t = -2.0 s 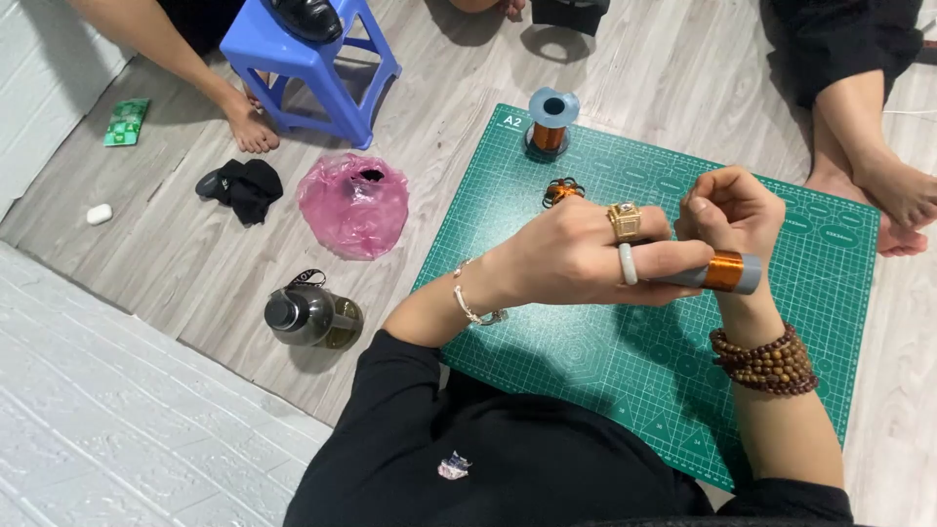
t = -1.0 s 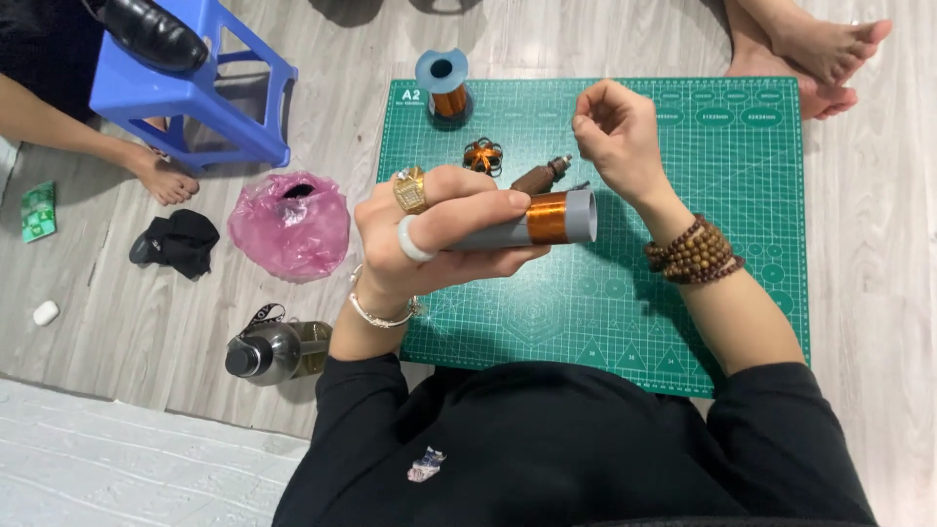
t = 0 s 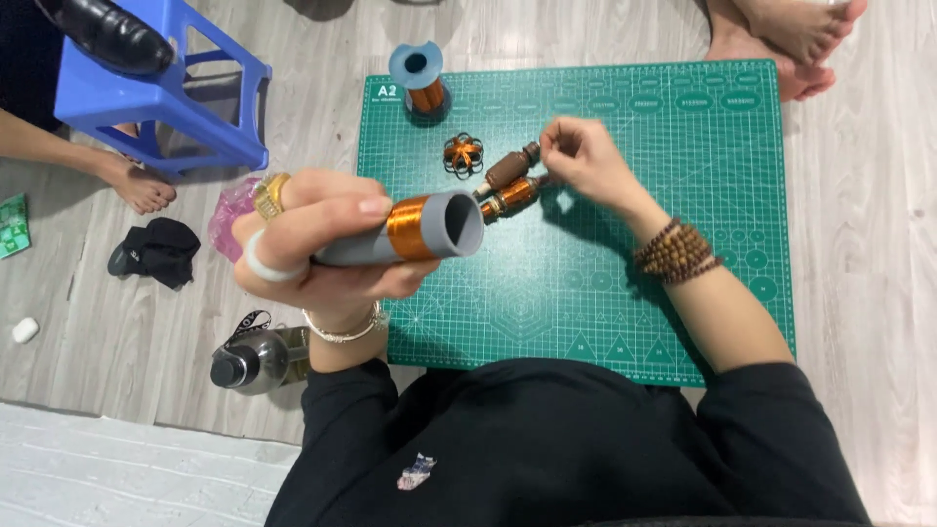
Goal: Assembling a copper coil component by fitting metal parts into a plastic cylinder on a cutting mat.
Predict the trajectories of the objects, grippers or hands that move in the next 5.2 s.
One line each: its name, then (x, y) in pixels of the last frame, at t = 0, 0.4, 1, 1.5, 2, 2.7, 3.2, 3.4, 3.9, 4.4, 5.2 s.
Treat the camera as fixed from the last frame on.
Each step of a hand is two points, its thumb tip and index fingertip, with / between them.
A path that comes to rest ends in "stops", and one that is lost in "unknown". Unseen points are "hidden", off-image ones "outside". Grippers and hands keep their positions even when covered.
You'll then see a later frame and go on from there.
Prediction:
grey plastic tube with copper coil: (403, 233) (344, 253) (349, 231) (321, 202) (304, 251) (516, 222) (529, 220) (548, 215) (521, 212) (464, 151) (546, 232)
copper-wound motor armature: (514, 195) (514, 197) (547, 184) stops
left hand: (440, 249)/(374, 207) (388, 271)/(324, 220) (397, 257)/(314, 208) (376, 224)/(282, 182) (347, 282)/(266, 223) (523, 243)/(496, 198) (539, 243)/(521, 195) (548, 242)/(533, 187) (529, 241)/(509, 190) (483, 182)/(454, 129) (533, 249)/(546, 207)
right hand: (545, 157)/(541, 156) (566, 177)/(564, 176) (591, 187)/(586, 186) (622, 147)/(617, 149) (630, 140)/(625, 142) (538, 226)/(533, 175) (530, 231)/(536, 202) (541, 224)/(549, 189) (555, 195)/(562, 213) (527, 189)/(517, 195) (574, 181)/(571, 173)

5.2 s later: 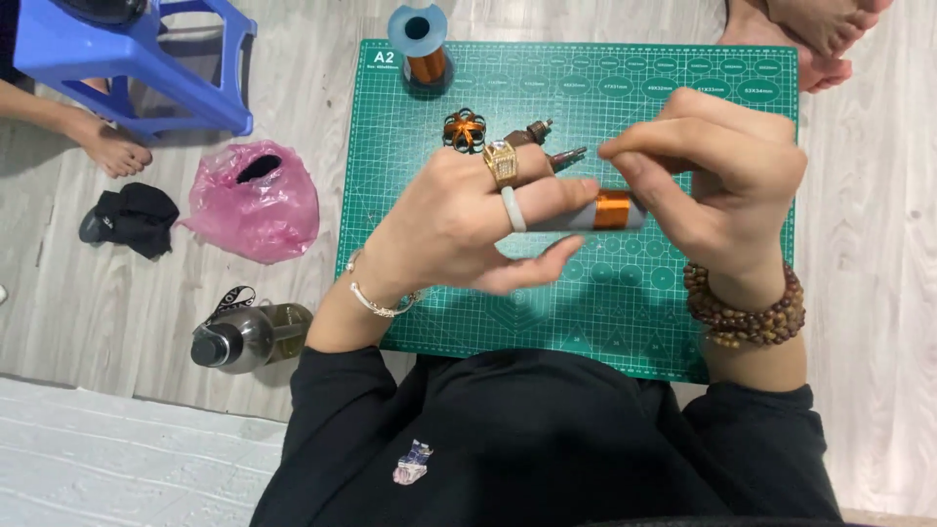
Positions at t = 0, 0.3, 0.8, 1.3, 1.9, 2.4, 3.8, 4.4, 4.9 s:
grey plastic tube with copper coil: (586, 212) (580, 223) (532, 126) (569, 202) (568, 202) (578, 235) (489, 171) (513, 200) (513, 202)
left hand: (568, 231)/(590, 185) (580, 223)/(583, 206) (546, 159)/(538, 93) (565, 214)/(572, 169) (566, 225)/(559, 164) (570, 247)/(578, 201) (505, 184)/(476, 133) (513, 217)/(515, 168) (525, 219)/(535, 162)
right hand: (614, 158)/(613, 149) (596, 165)/(593, 164) (557, 180)/(549, 179) (610, 150)/(601, 152) (576, 186)/(569, 163) (561, 136)/(552, 133) outside (557, 158)/(550, 129) (535, 154)/(527, 150)

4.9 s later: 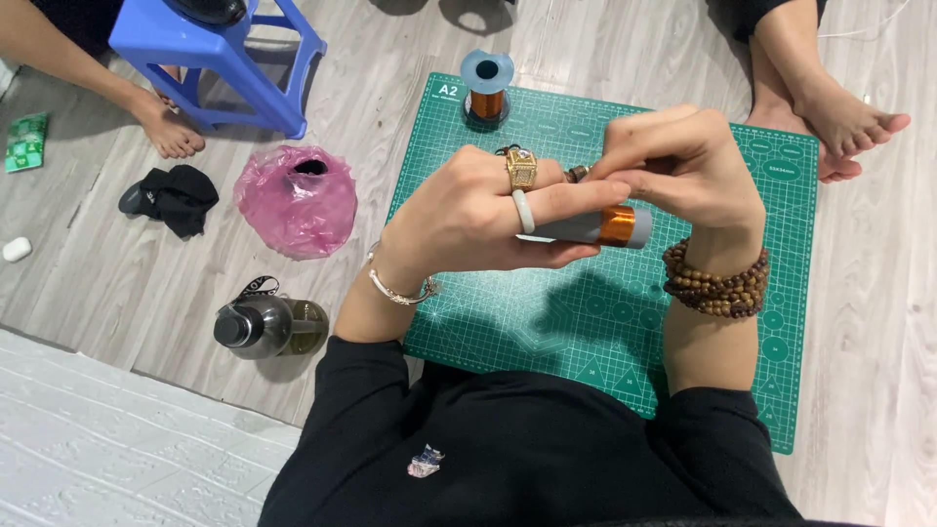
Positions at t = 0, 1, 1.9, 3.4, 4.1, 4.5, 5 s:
grey plastic tube with copper coil: (591, 225) (580, 194) (605, 185) (590, 212) (580, 171) (558, 131) (588, 157)
left hand: (594, 243)/(624, 193) (580, 204)/(584, 173) (594, 197)/(595, 157) (606, 232)/(608, 171) (595, 218)/(574, 158) (585, 179)/(555, 114) (587, 173)/(582, 144)
right hand: (605, 190)/(598, 186) (621, 112)/(595, 82) (613, 201)/(618, 142) (594, 169)/(596, 173) (587, 158)/(591, 142) (587, 158)/(595, 145) (612, 193)/(618, 189)

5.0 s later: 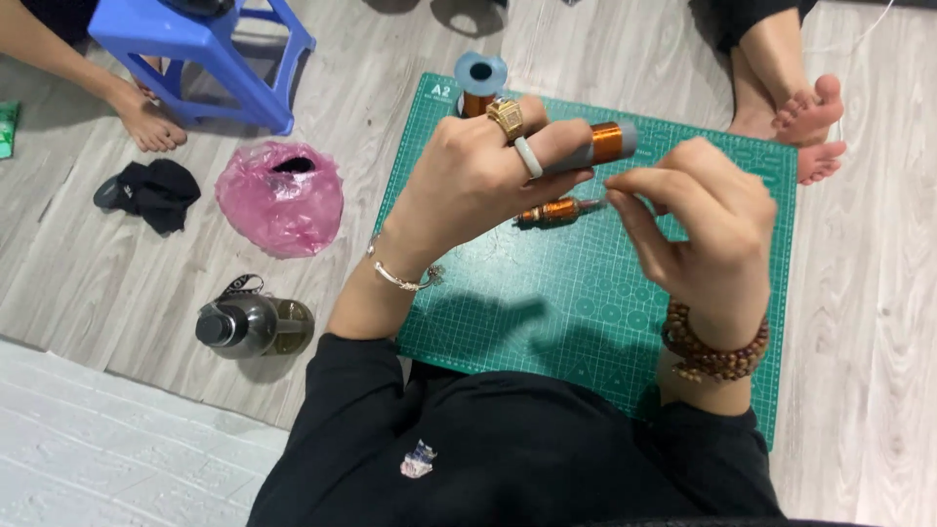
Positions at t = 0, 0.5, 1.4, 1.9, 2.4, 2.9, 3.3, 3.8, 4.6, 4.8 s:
grey plastic tube with copper coil: (586, 148) (620, 231) (572, 124) (594, 108) (584, 102) (589, 110) (594, 153) (608, 222) (610, 168) (610, 165)
left hand: (583, 164)/(581, 134) (611, 241)/(614, 216) (587, 153)/(577, 94) (604, 137)/(606, 63) (586, 120)/(610, 46) (605, 137)/(589, 80) (594, 177)/(600, 129) (608, 231)/(593, 203) (609, 182)/(612, 132) (604, 174)/(616, 130)
right hand: (608, 184)/(614, 180) (635, 199)/(641, 191) (588, 173)/(592, 167) (584, 169)/(588, 159) (590, 157)/(599, 162) (604, 174)/(606, 174) (619, 177)/(626, 172) (622, 190)/(631, 186) (614, 191)/(621, 128) (614, 186)/(625, 130)

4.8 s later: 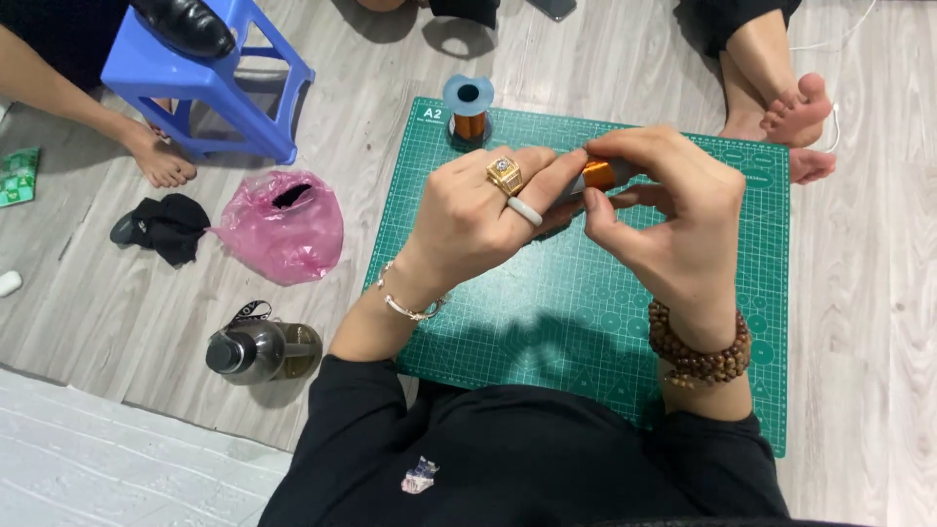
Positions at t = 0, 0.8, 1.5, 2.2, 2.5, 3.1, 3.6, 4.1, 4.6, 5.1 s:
grey plastic tube with copper coil: (581, 180) (582, 179) (579, 217) (579, 234) (577, 232) (558, 198) (534, 134) (562, 147) (564, 151) (571, 153)
left hand: (577, 188)/(582, 148) (580, 187)/(585, 145) (585, 237)/(592, 184) (579, 243)/(588, 209) (577, 244)/(583, 206) (573, 213)/(569, 164) (563, 157)/(543, 101) (569, 163)/(553, 113) (558, 171)/(564, 113) (562, 170)/(568, 122)
right hand: (588, 199)/(592, 147) (605, 166)/(604, 143) (579, 169)/(580, 168) (569, 163)/(565, 175) (565, 174)/(562, 179) (569, 200)/(553, 167) (567, 176)/(555, 166) (567, 174)/(582, 90) (570, 173)/(575, 107) (574, 168)/(580, 112)

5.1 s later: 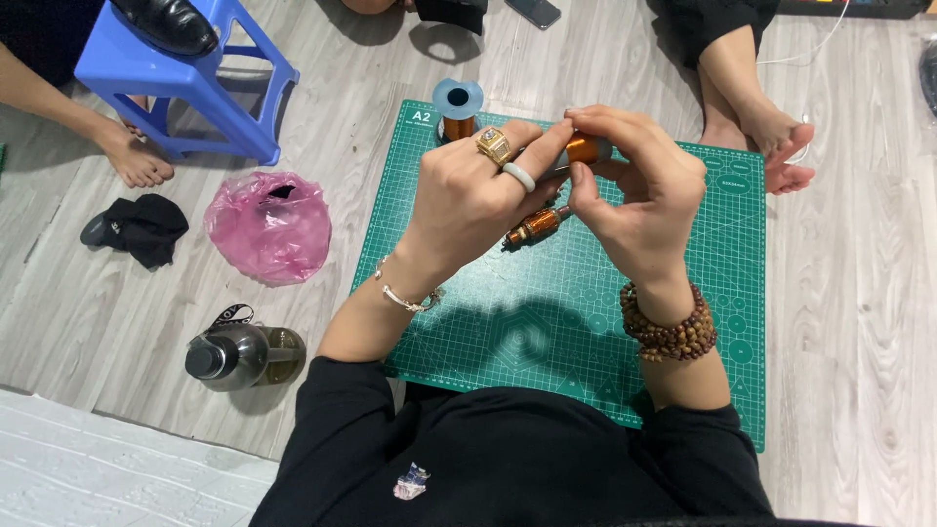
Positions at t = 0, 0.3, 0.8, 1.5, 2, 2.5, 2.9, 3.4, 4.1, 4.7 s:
grey plastic tube with copper coil: (568, 154) (574, 153) (542, 150) (559, 135) (586, 205) (603, 251) (594, 245) (597, 245) (576, 231) (531, 230)
left hand: (558, 170)/(566, 123) (567, 167)/(572, 127) (558, 179)/(556, 113) (569, 153)/(559, 95) (583, 217)/(580, 170) (610, 251)/(600, 219) (598, 255)/(612, 214) (603, 257)/(613, 212) (587, 249)/(593, 199) (555, 249)/(544, 192)
right hand: (571, 169)/(578, 113) (574, 169)/(582, 120) (589, 156)/(557, 148) (580, 206)/(573, 198) (608, 210)/(603, 201) (607, 209)/(607, 209) (600, 217)/(597, 213) (591, 206)/(596, 202) (580, 187)/(582, 182) (551, 197)/(556, 197)

